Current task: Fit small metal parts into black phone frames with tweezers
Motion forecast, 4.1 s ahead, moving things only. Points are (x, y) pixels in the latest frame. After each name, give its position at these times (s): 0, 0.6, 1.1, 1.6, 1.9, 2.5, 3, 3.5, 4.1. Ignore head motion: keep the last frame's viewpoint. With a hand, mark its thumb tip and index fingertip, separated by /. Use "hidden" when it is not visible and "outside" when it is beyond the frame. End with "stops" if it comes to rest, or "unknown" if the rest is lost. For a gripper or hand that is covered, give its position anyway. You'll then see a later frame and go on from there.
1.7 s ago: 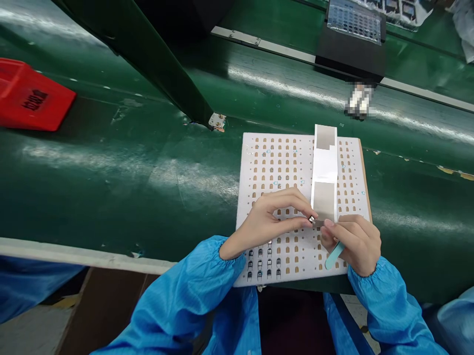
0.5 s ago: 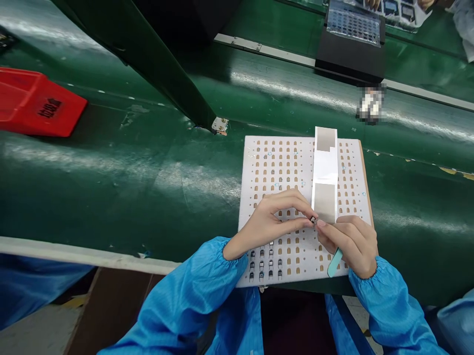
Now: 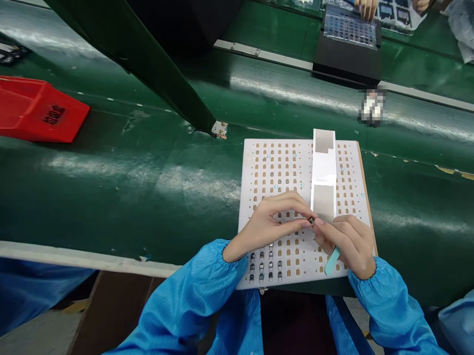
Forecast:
teal tweezers: (333, 259) (331, 257) (330, 253) (333, 248) (335, 248) (335, 250) (334, 252) (333, 246) (331, 245)

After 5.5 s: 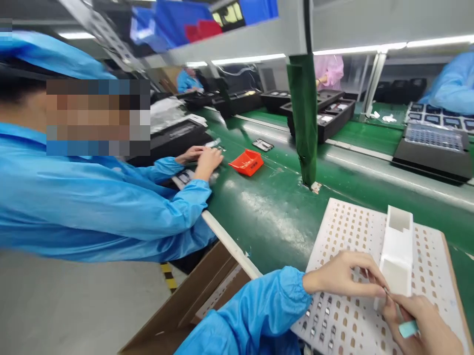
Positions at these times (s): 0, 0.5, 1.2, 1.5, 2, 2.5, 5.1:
teal tweezers: hidden (402, 323) (402, 319) (404, 315) (408, 324) (407, 319) outside
small metal part: (387, 292) (383, 285) (378, 276) (384, 283) (386, 284) (385, 282) hidden
left hand: (391, 302)/(383, 291) (382, 286)/(386, 287) (382, 279)/(376, 282) (386, 285)/(384, 288) (386, 290)/(391, 286) (385, 285)/(389, 284) (343, 168)/(358, 168)

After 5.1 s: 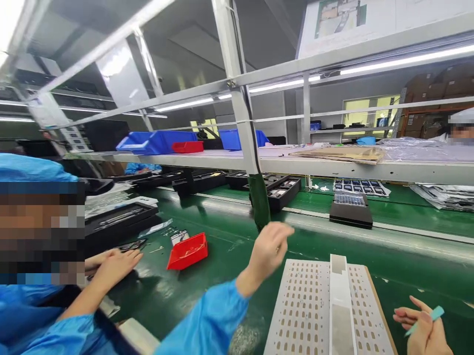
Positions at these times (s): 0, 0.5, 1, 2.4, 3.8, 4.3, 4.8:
teal tweezers: (425, 321) (415, 319) (419, 324) (407, 314) hidden (409, 310) (406, 307)
right hand: (422, 309)/(409, 301) (419, 301)/(403, 307) (426, 307)/(401, 315) (404, 300)/(399, 310) unknown

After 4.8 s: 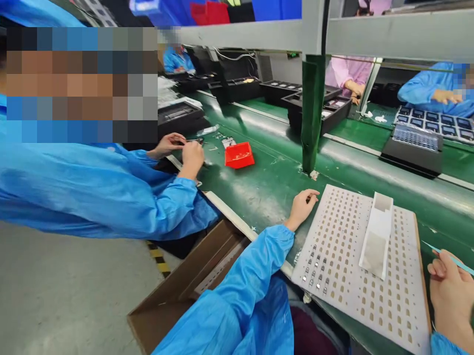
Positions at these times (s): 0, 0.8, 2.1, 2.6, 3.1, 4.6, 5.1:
black phone frame: hidden hidden (282, 137) (282, 137) (282, 137) hidden (352, 221)
left hand: (314, 197)/(320, 195) (328, 212)/(333, 200) (329, 213)/(330, 194) stops

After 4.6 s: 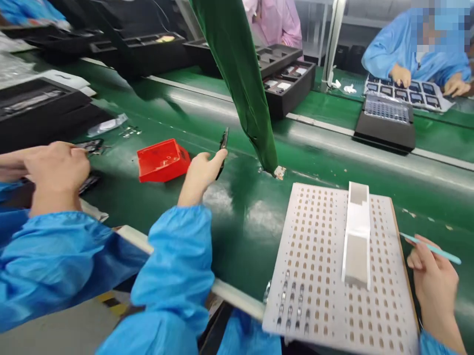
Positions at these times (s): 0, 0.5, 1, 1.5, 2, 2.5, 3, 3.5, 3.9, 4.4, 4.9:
teal tweezers: (430, 248) (436, 251) (452, 275) (340, 300) (337, 301) (340, 305) (349, 321) (353, 338) (381, 262) (363, 237) (361, 237)
small metal part: (302, 287) (302, 287) (302, 287) (302, 287) (302, 287) (302, 287) (310, 310) (311, 304) (342, 240) (336, 226) (335, 226)
right hand: (416, 245)/(416, 243) (423, 245)/(419, 239) (433, 268)/(428, 260) (321, 298)/(325, 295) (319, 298)/(325, 296) (322, 299)/(327, 300) (334, 314)/(337, 314) (334, 323)/(337, 325) (363, 252)/(365, 253) (348, 227)/(352, 232) (347, 226)/(350, 231)

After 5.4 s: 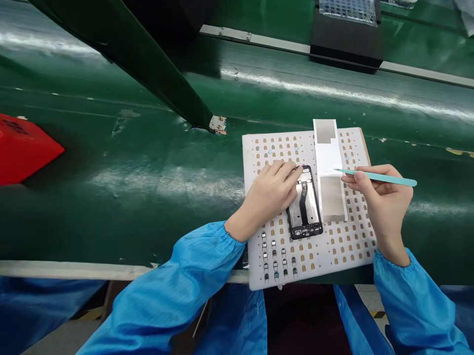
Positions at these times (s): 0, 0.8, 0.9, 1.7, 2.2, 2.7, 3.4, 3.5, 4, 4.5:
teal tweezers: (376, 177) (373, 179) (373, 180) (334, 164) (331, 164) (331, 165) (331, 167) (331, 167) (329, 170) (329, 172)
left hand: (293, 181)/(301, 170) (331, 204)/(338, 189) (332, 204)/(338, 189) (288, 173)/(296, 168) (290, 174)/(298, 168) stops
right hand: (350, 173)/(355, 172) (356, 176)/(358, 178) (356, 176)/(358, 178) (315, 162)/(322, 166) (312, 163)/(320, 166) (313, 163)/(320, 167) (312, 166)/(319, 168) (311, 167)/(318, 169) (311, 170)/(315, 172) (313, 172)/(314, 173)

